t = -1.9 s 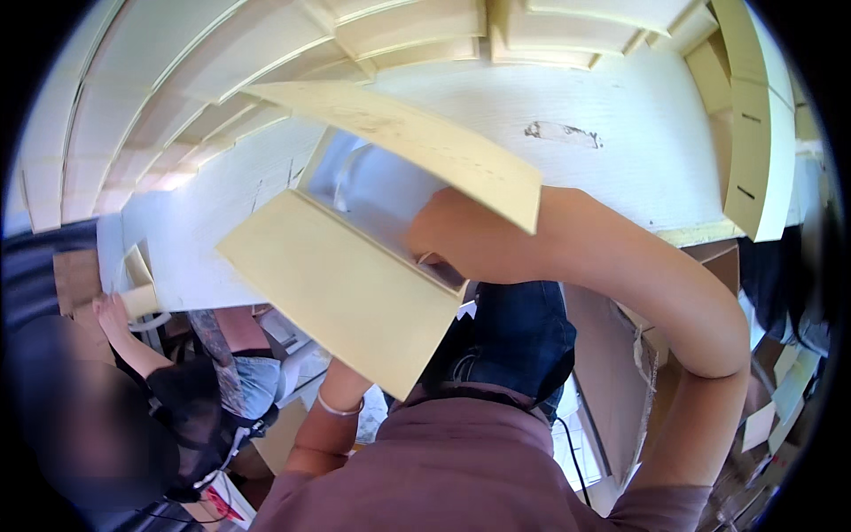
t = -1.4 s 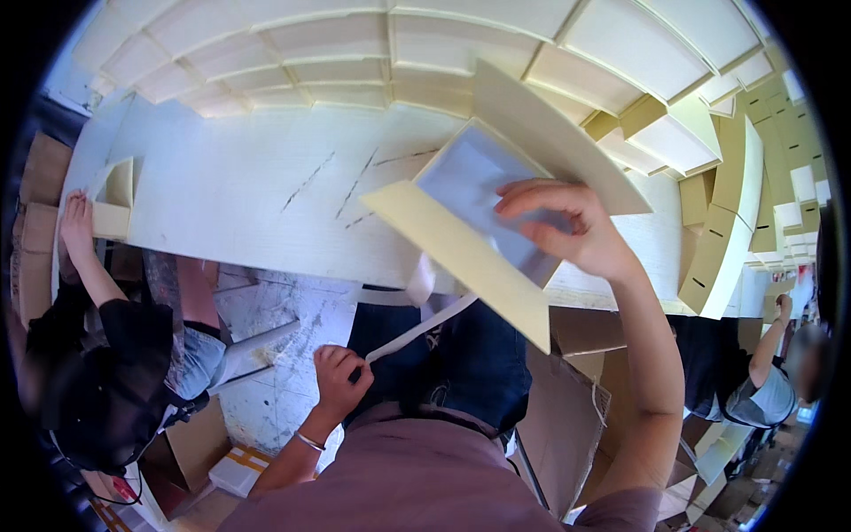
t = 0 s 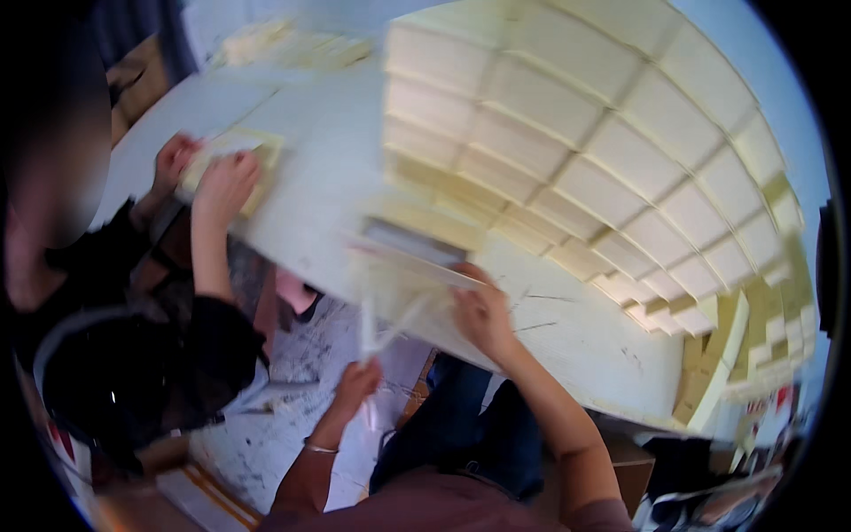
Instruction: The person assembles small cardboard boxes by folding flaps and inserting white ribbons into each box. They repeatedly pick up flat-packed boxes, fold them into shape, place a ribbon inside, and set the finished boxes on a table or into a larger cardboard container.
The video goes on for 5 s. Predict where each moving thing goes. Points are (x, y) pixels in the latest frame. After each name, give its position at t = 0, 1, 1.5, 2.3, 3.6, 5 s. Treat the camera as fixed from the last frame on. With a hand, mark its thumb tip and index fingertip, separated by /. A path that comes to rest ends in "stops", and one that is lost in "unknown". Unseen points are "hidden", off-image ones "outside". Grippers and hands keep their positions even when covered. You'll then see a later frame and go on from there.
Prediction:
cream cardboard gift box: (415, 259) (265, 209) stops
white satin ribbon: (376, 339) (373, 312) stops
cream cardboard gift box: hidden (746, 108) (574, 433) (572, 356) (585, 379) (629, 386)
white satin ribbon: hidden hidden hidden hidden (596, 386) (594, 365)
left hand: (376, 363)/(375, 378) (659, 385)/(667, 372) (579, 383)/(586, 338) (543, 373)/(568, 328) (543, 399)/(531, 353) (552, 398)/(569, 395)
right hand: (456, 292)/(452, 285) (798, 169)/(790, 154) (650, 406)/(635, 396) (603, 365)/(611, 350) (653, 344)/(656, 328) (588, 366)/(581, 363)

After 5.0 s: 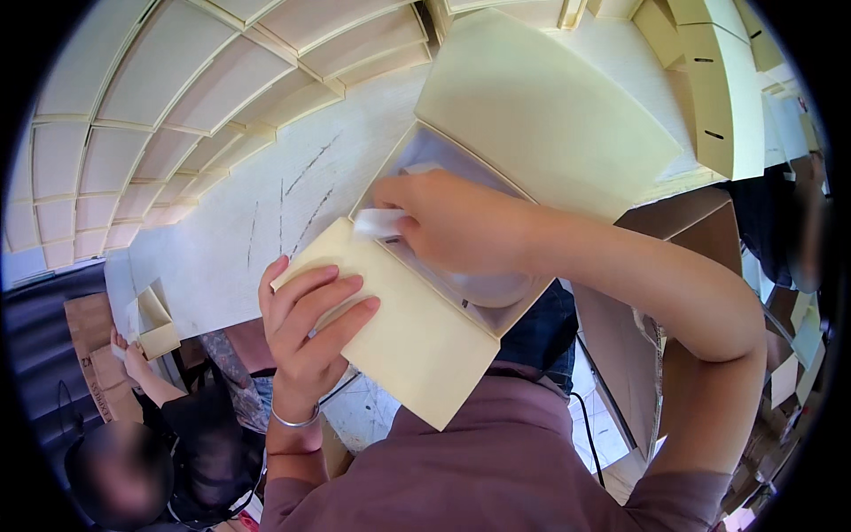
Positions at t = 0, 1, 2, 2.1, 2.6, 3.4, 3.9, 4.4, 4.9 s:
white satin ribbon: (399, 219) (426, 201) (431, 215) (430, 216) (424, 234) (502, 156) (425, 192) (418, 158) (402, 189)
left hand: (358, 318)/(371, 305) (365, 328)/(370, 311) (394, 278)/(373, 253) (396, 277)/(379, 255) (352, 355)/(348, 358) (348, 343)/(347, 351) (358, 343)/(355, 345) (352, 348)/(334, 332) (360, 262)/(332, 237)
right hand: (399, 222)/(395, 221) (432, 226)/(441, 233) (417, 238)/(410, 235) (416, 235)/(407, 229) (483, 250)/(470, 249) outside/(611, 4) (398, 139)/(397, 118) (325, 142)/(322, 138) (471, 182)/(444, 142)

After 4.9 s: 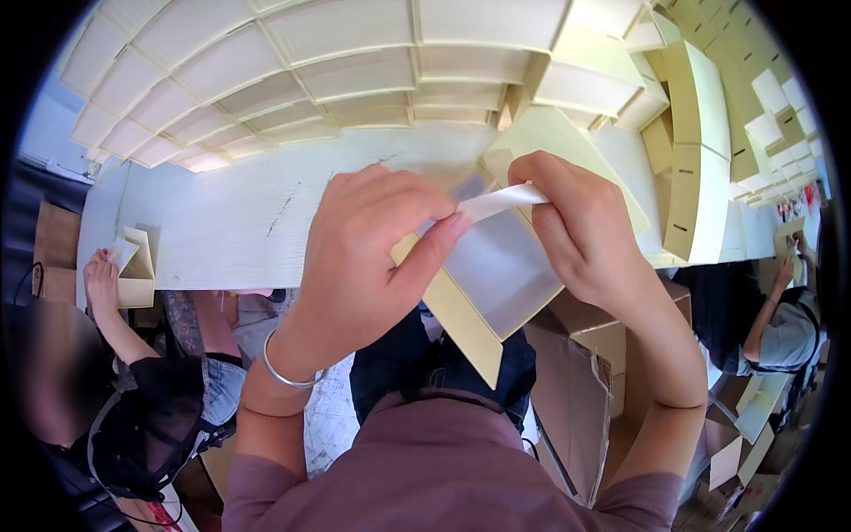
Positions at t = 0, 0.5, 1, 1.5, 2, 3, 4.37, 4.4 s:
cream cardboard gift box: (499, 259) (499, 259) (477, 258) (475, 257) (467, 256) (215, 220) (51, 328) (51, 328)
white satin ribbon: (499, 201) (478, 198) (470, 199) (476, 270) (445, 288) (228, 302) hidden hidden
left hand: (450, 240)/(439, 215) (361, 282)/(360, 285) (452, 310)/(449, 307) (355, 354)/(349, 348) (468, 336)/(481, 330) (226, 346)/(243, 351) (287, 310)/(203, 261) (283, 313)/(166, 244)
right hand: (530, 213)/(522, 184) (516, 296)/(512, 296) (489, 317)/(490, 317) (494, 375)/(520, 314) (495, 324)/(494, 308) (249, 274)/(236, 250) unknown

